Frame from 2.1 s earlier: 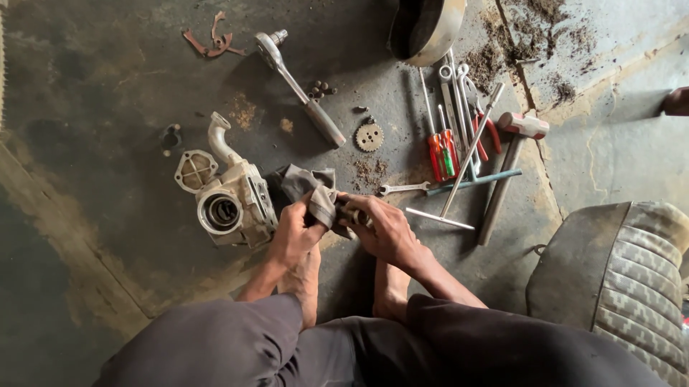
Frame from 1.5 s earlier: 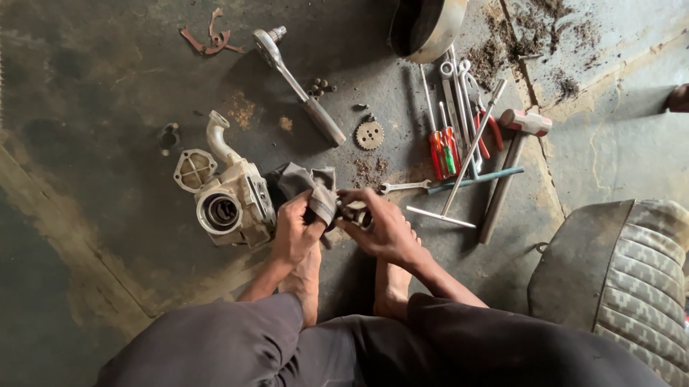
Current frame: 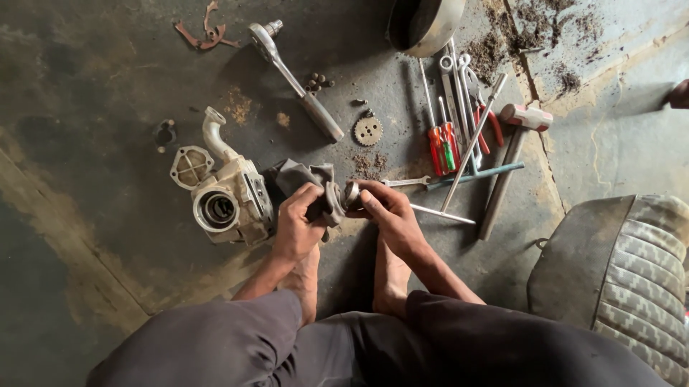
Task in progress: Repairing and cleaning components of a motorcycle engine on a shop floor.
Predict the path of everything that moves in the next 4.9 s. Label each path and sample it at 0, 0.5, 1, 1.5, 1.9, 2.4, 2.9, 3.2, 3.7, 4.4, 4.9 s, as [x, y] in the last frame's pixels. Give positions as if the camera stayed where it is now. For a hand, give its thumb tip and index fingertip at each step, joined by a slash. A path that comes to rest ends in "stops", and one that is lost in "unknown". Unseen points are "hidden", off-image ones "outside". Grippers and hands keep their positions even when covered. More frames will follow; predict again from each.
grey cloth rag: [312, 187] [320, 193] [316, 188] [319, 187] [322, 198] [327, 202] [332, 205] [333, 206] [332, 205] [337, 204] [330, 199]
steel camshaft with bearings: [347, 197] [347, 205] [348, 207] [347, 203] [347, 210] [350, 214] [353, 219] [351, 222] [358, 228] [364, 219] [355, 228]
left hand: [335, 210]/[331, 194] [349, 225]/[345, 187] [339, 213]/[330, 180] [333, 220]/[331, 184] [346, 229]/[345, 191] [346, 222]/[339, 212] [358, 240]/[347, 201] [362, 235]/[349, 206] [348, 236]/[347, 212] [359, 238]/[355, 204] [344, 244]/[348, 213]
right hand: [364, 196]/[350, 183] [352, 215]/[345, 192] [350, 211]/[340, 191] [363, 203]/[346, 192] [357, 211]/[348, 200] [364, 224]/[355, 217] [373, 216]/[362, 207] [369, 221]/[359, 213] [373, 222]/[362, 215] [370, 211]/[363, 213] [368, 211]/[361, 215]

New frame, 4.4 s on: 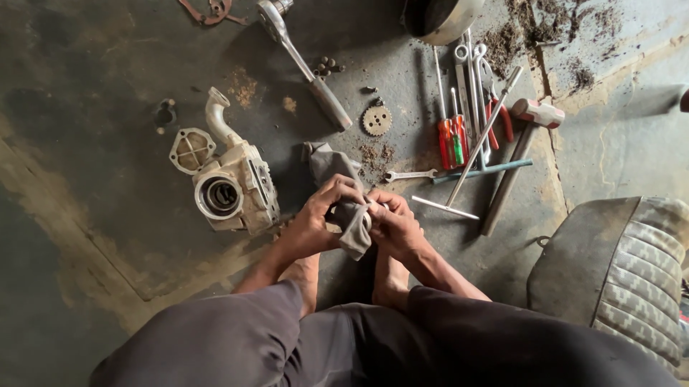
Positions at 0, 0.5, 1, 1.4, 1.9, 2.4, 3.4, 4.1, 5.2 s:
grey cloth rag: [343, 200] [337, 194] [341, 193] [339, 193] [342, 185] [338, 187] [338, 181] [335, 179] [332, 181]
left hand: [365, 235]/[362, 200] [349, 241]/[355, 210] [361, 229]/[355, 199] [349, 216]/[349, 203] [357, 227]/[359, 192] [343, 226]/[345, 214] [348, 224]/[360, 196] [345, 220]/[351, 184] [342, 225]/[342, 185]
right hand: [375, 207]/[367, 209] [374, 207]/[366, 211] [361, 205]/[359, 209] [357, 210]/[359, 209] [371, 199]/[370, 210] [372, 195]/[365, 210] [368, 205]/[360, 206] [358, 213]/[355, 206] [352, 214]/[356, 203]

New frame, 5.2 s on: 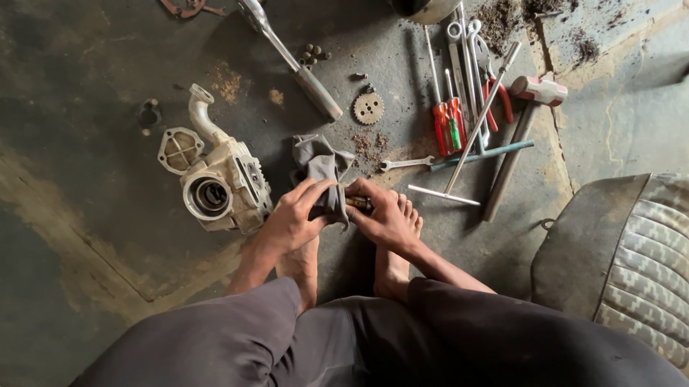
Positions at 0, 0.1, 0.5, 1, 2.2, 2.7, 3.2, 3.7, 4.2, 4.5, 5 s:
grey cloth rag: [322, 175] [322, 175] [321, 174] [322, 172] [323, 182] [319, 192] [323, 186] stops
steel camshaft with bearings: [357, 202] [356, 201] [357, 199] [351, 199] [351, 191] [338, 211] [346, 192] [341, 199] [350, 189] stops
left hand: [334, 219]/[333, 179] [327, 216]/[330, 177] [318, 212]/[330, 174] [331, 204]/[333, 188] [337, 218]/[333, 187] [316, 202]/[320, 209] [334, 213]/[327, 195] [315, 200]/[327, 191] [328, 207]/[329, 201] [333, 209]/[336, 200] [318, 194]/[315, 172]
right hand: [345, 208]/[348, 196] [344, 208]/[345, 194] [346, 202]/[346, 182] [341, 209]/[341, 193] [345, 197]/[341, 184] [354, 193]/[339, 196] [344, 201]/[343, 171] [344, 199]/[337, 175] [356, 183]/[351, 175] [348, 190]/[342, 178] [344, 205]/[341, 173]

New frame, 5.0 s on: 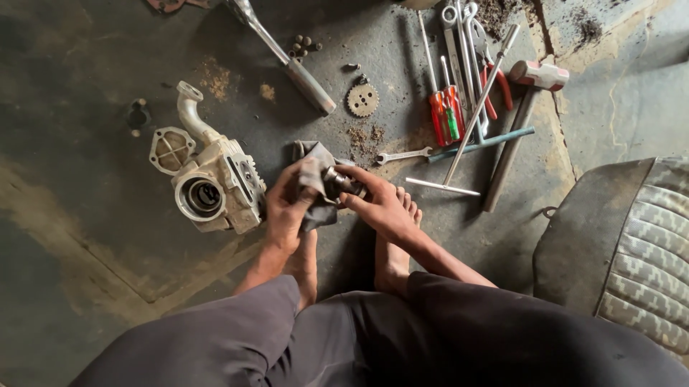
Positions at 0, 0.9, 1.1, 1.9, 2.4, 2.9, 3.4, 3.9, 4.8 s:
grey cloth rag: [315, 181] [325, 180] [325, 179] [321, 178] [338, 168] [340, 171] [335, 167] [328, 169] [329, 174]
steel camshaft with bearings: [343, 183] [350, 191] [343, 195] [339, 195] [341, 188] [332, 180] [337, 184] [334, 195] [344, 184]
left hand: [316, 190]/[312, 167] [332, 198]/[339, 191] [329, 198]/[334, 188] [319, 202]/[324, 188] [320, 207]/[325, 186] [323, 205]/[323, 180] [331, 202]/[320, 167] [323, 198]/[312, 189] [320, 190]/[324, 182]
right hand: [342, 201]/[338, 168] [348, 215]/[351, 153] [348, 215]/[353, 149] [347, 200]/[338, 205] [385, 178]/[373, 175] [365, 206]/[364, 184] [351, 201]/[359, 163] [344, 211]/[354, 180] [353, 198]/[353, 173]

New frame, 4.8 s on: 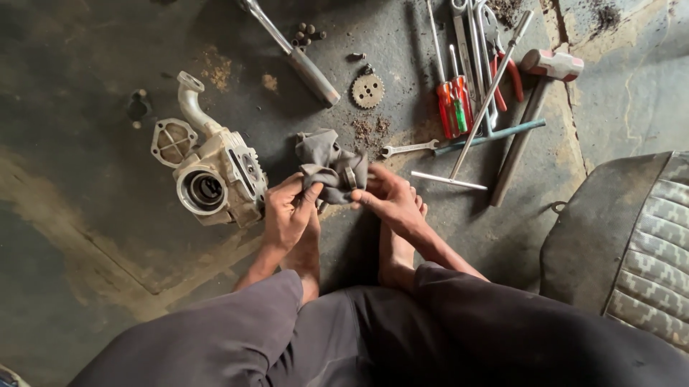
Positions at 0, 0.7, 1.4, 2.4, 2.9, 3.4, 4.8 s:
grey cloth rag: [331, 168] [329, 176] [326, 174] [334, 173] [331, 197] stops
steel camshaft with bearings: [346, 178] [352, 191] [352, 184] [399, 183] [375, 190] [358, 184] [353, 176]
aluminium cylinder head with intake pipe: [219, 177] [219, 177] [219, 177] [219, 177] [219, 177] [220, 176] [289, 145]
left hand: [321, 185]/[324, 177] [332, 204]/[329, 188] [327, 200]/[320, 174] [349, 204]/[344, 172] [181, 180]/[152, 146] [161, 180]/[178, 161] [278, 156]/[252, 150]
right hand: [355, 193]/[355, 167] [362, 195]/[350, 176] [364, 188]/[351, 172] [423, 183]/[400, 163] [398, 193]/[376, 173] [381, 186]/[366, 166] [375, 185]/[364, 161]

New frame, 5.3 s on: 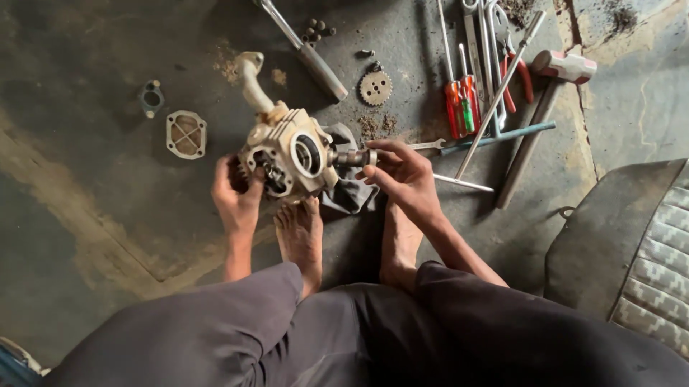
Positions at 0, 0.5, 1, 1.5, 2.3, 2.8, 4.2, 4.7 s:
steel camshaft with bearings: [351, 158] [313, 161] [301, 158] [302, 159] [293, 162] [292, 166] [271, 175] [283, 163]
aluminium cylinder head with intake pipe: [286, 154] [281, 156] [282, 158] [283, 159] [281, 161] [283, 161] [273, 167] [277, 161]
left hand: [262, 171]/[246, 157] [257, 170]/[244, 159] [256, 172]/[244, 160] [257, 173]/[244, 160] [254, 174]/[241, 159] [255, 174]/[241, 159] [245, 184]/[234, 164] [254, 188]/[234, 159]
right hand: [368, 171]/[368, 144] [325, 177]/[324, 143] [308, 178]/[292, 149] [309, 178]/[298, 143] [304, 177]/[278, 134] [300, 180]/[270, 140] [287, 176]/[299, 146] [298, 160]/[304, 131]

